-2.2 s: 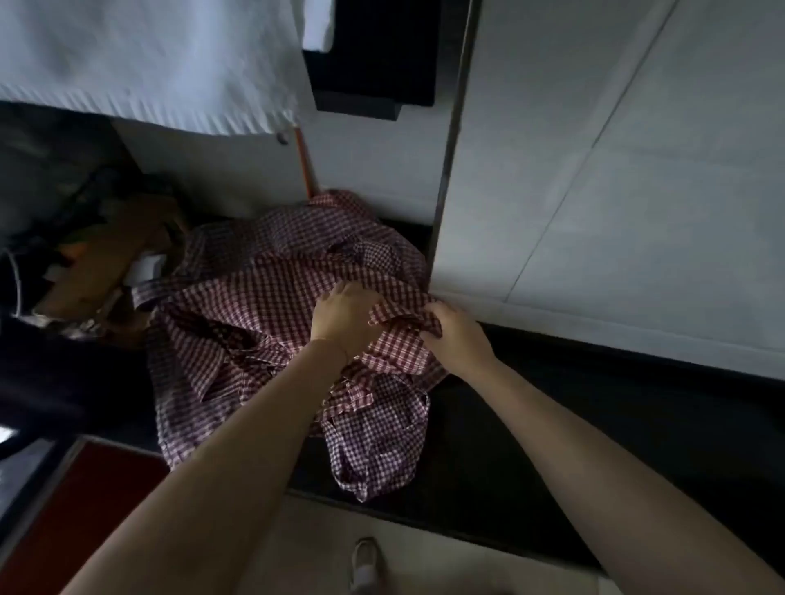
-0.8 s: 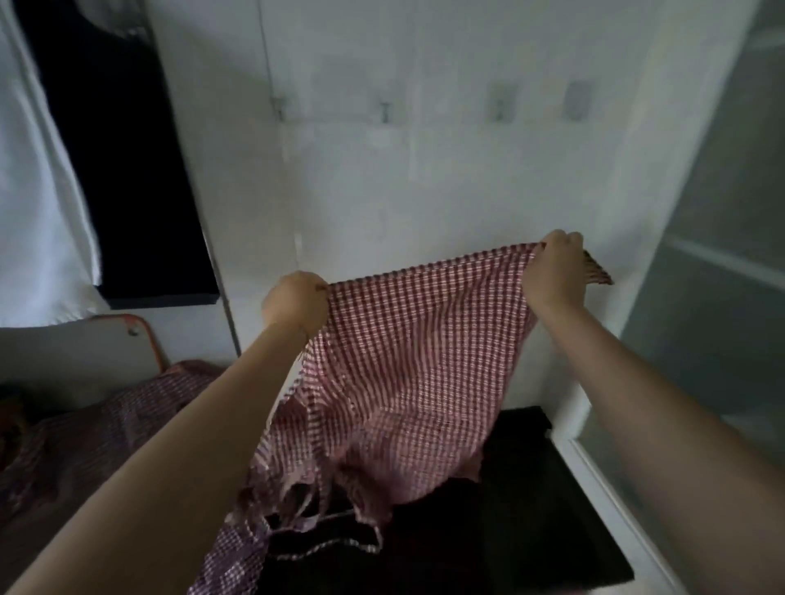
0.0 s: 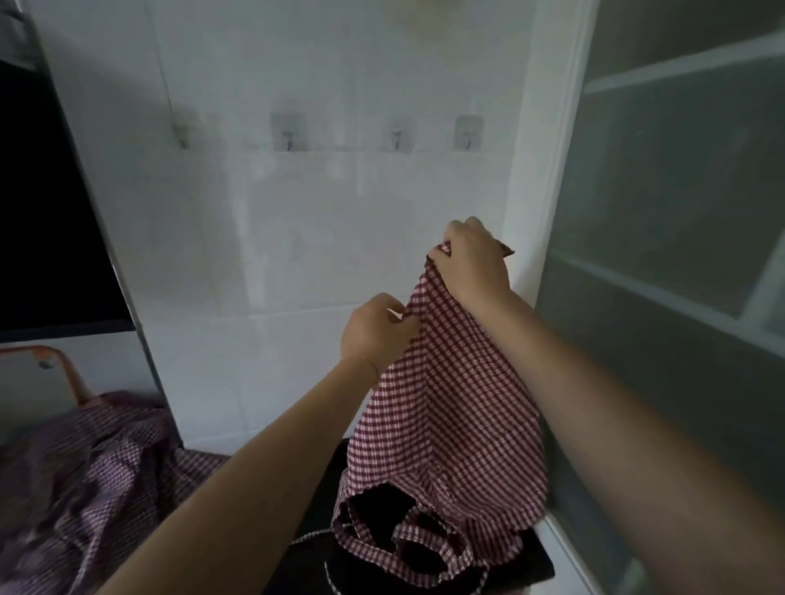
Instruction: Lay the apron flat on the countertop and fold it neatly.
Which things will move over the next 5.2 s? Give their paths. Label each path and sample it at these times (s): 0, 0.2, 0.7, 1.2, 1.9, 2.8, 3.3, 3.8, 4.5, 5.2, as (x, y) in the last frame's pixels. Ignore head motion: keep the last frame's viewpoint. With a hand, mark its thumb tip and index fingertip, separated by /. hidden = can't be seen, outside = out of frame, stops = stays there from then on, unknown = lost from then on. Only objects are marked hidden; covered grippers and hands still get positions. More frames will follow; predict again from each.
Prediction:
red and white checked apron: (448, 417) (446, 422) (432, 446) (400, 418) (327, 400) (364, 505) (355, 532) (360, 527) (363, 505) (386, 558)
left hand: (419, 313)/(403, 308) (404, 308)/(394, 309) (392, 321)/(381, 324) (286, 318)/(292, 317) (205, 187)/(202, 198) (327, 456)/(320, 428) (333, 574)/(311, 518) (315, 487)/(322, 503) (329, 459)/(326, 463) (313, 528)/(319, 529)
right hand: (438, 240)/(448, 249) (426, 249)/(439, 256) (394, 272)/(407, 278) (466, 248)/(478, 261) (456, 156)/(455, 150) (403, 427)/(413, 411) (384, 574)/(384, 513) (397, 477)/(400, 481) (413, 421)/(409, 428) (448, 476)/(438, 479)

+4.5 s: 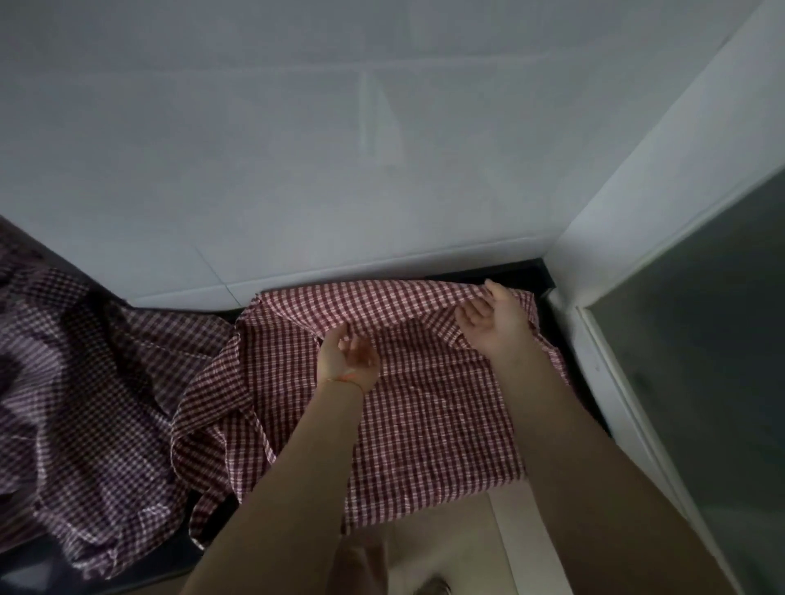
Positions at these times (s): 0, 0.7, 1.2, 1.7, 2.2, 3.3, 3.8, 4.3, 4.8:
red and white checked apron: (405, 393) (461, 507) (429, 483) (404, 426) (394, 403) (412, 408) (415, 421) (455, 459) (463, 475)
left hand: (351, 326)/(349, 336) (355, 478)/(359, 465) (348, 500)/(356, 513) (379, 439)/(352, 385) (362, 374)/(322, 332) (357, 408)/(362, 414) (347, 398)/(353, 414) (377, 362)/(373, 397) (384, 406)/(353, 413)
right hand: (478, 282)/(470, 289) (565, 413)/(546, 412) (505, 498)/(512, 509) (434, 443)/(460, 380) (452, 357)/(456, 324) (487, 364)/(475, 377) (494, 336)/(496, 352) (543, 312)/(543, 340) (556, 376)/(566, 363)

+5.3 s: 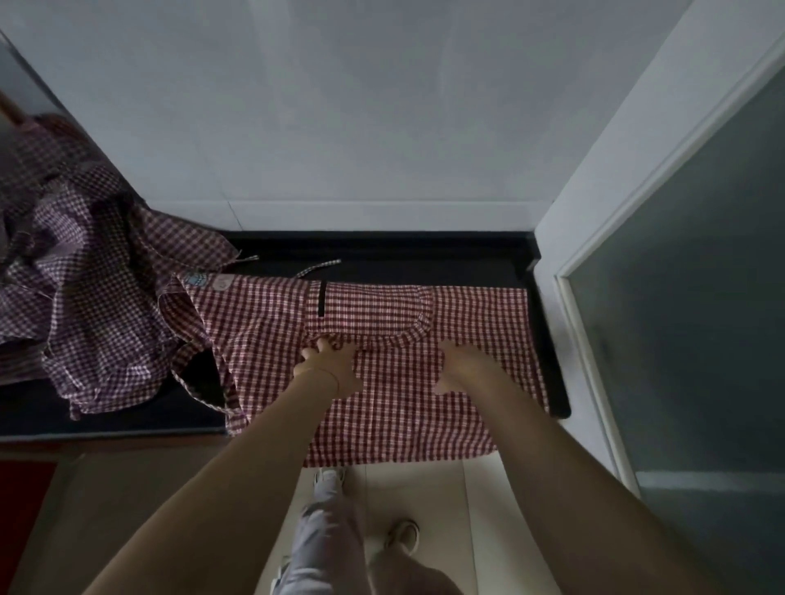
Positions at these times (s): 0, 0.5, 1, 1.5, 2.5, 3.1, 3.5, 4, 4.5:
red and white checked apron: (383, 368) (384, 333) (383, 333) (384, 338) (380, 345) (375, 340) (375, 343) stops
left hand: (359, 382)/(352, 345) (358, 334)/(350, 301) (359, 342)/(354, 306) (355, 408)/(359, 420) (357, 423)/(361, 427) (351, 414)/(345, 424) (354, 423)/(352, 424) (351, 395)/(350, 396) (356, 427)/(358, 428)
right hand: (435, 392)/(444, 349) (427, 348)/(447, 304) (487, 363)/(506, 342) (513, 396)/(539, 396) (517, 403)/(514, 402) (514, 409)/(514, 415) (522, 408)/(526, 418) (530, 371)/(527, 384) (538, 403)/(528, 405)

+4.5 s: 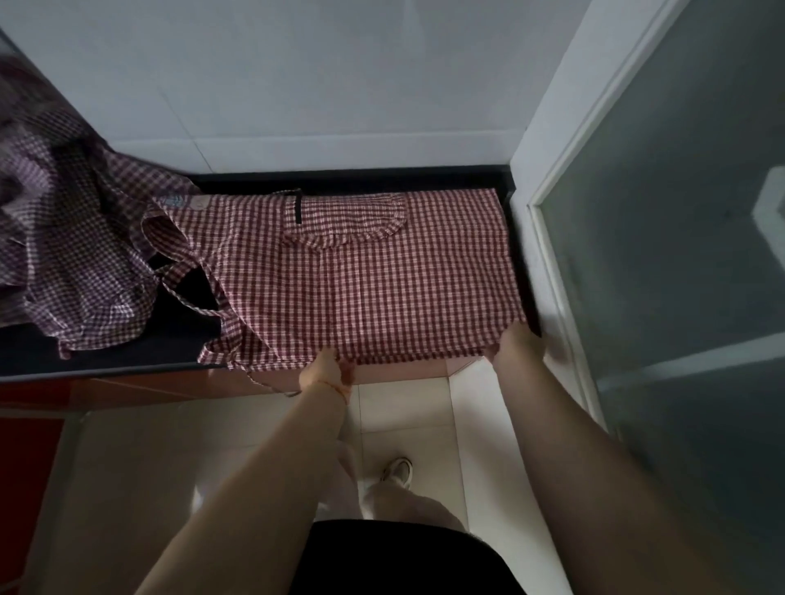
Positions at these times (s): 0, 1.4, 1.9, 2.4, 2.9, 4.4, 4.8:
red and white checked apron: (350, 280) (351, 280) (346, 263) (343, 252) (334, 237) (292, 13) (331, 245)
left hand: (335, 355)/(337, 356) (331, 352)/(329, 353) (320, 315)/(316, 302) (302, 291)/(303, 295) (269, 266)/(266, 270) outside (289, 278)/(282, 296)
right hand: (508, 325)/(500, 328) (475, 347)/(482, 343) (479, 281)/(471, 279) (472, 237)/(479, 247) (489, 202)/(489, 200) outside (474, 268)/(478, 285)

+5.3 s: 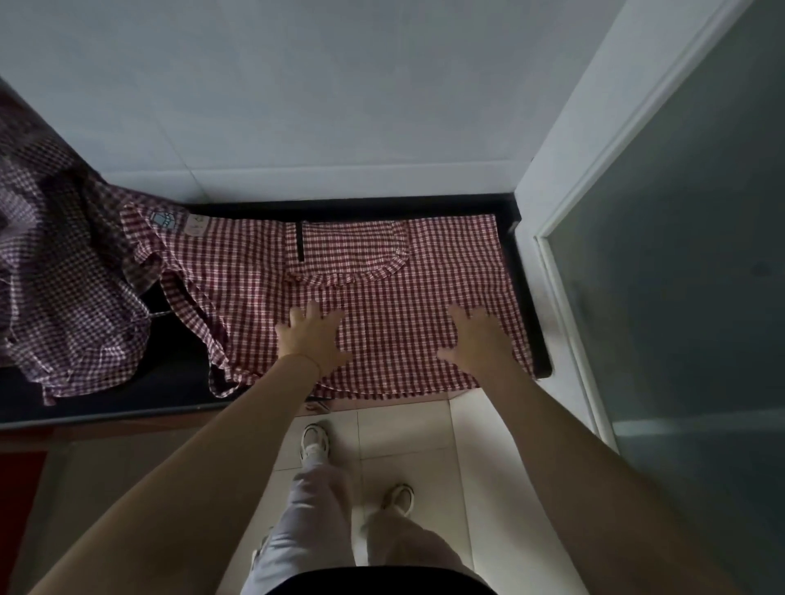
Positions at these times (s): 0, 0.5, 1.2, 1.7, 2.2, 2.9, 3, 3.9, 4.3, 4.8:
red and white checked apron: (362, 304) (364, 295) (354, 296) (302, 281) (307, 274) (312, 273) (319, 271) (302, 265) (326, 266) (291, 283)
left hand: (351, 354)/(335, 315) (373, 369)/(358, 296) (193, 298)/(164, 287) (144, 245)/(155, 244) (156, 220)/(145, 229) (173, 237)/(162, 206) (177, 247)/(172, 216) (178, 244)/(170, 255) (185, 265)/(185, 270) (115, 278)/(117, 271)
right hand: (438, 348)/(454, 313) (435, 351)/(461, 293) (334, 303)/(337, 282) (197, 261)/(200, 261) (216, 240)/(228, 234) (237, 194)/(244, 206) (238, 192)/(246, 199) (217, 212)/(205, 203) (221, 197)/(229, 205) (179, 252)/(186, 241)

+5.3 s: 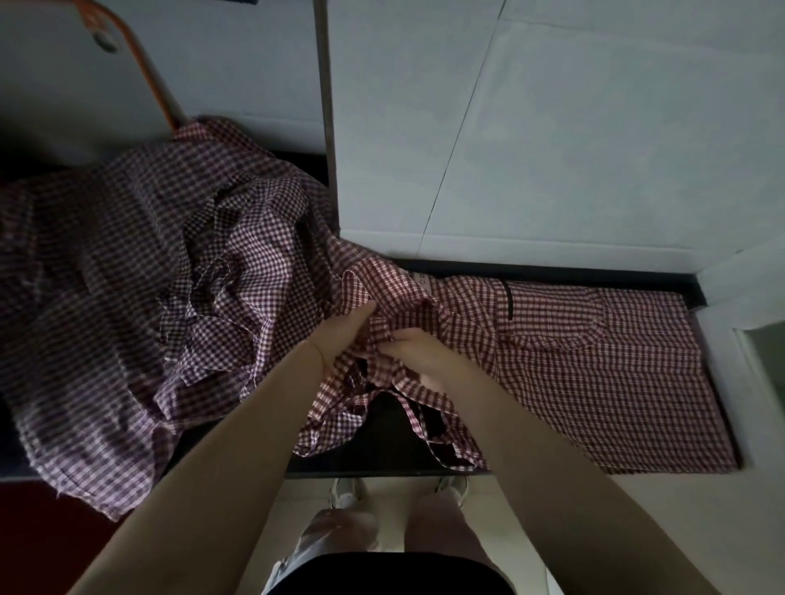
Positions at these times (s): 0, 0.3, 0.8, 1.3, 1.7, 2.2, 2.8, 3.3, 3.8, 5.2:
red and white checked apron: (534, 368) (530, 366) (527, 364) (527, 368) (521, 374) (550, 379) (559, 390) (544, 395) stops
left hand: (381, 304)/(373, 333) (329, 366)/(319, 359) (332, 282)/(330, 285) (407, 336)/(405, 350) (395, 347)/(400, 355) (493, 431)/(473, 423) (472, 445)/(459, 461) (454, 462)/(455, 484) (461, 479)/(438, 453) (437, 422)/(437, 444)
right hand: (375, 348)/(368, 353) (400, 337)/(408, 356) (425, 379)/(450, 352) (445, 387)/(446, 374) (465, 426)/(463, 391) (504, 405)/(495, 410) (538, 473)/(523, 476) (524, 491)/(523, 493) (501, 489)/(498, 491) (477, 477)/(474, 470)

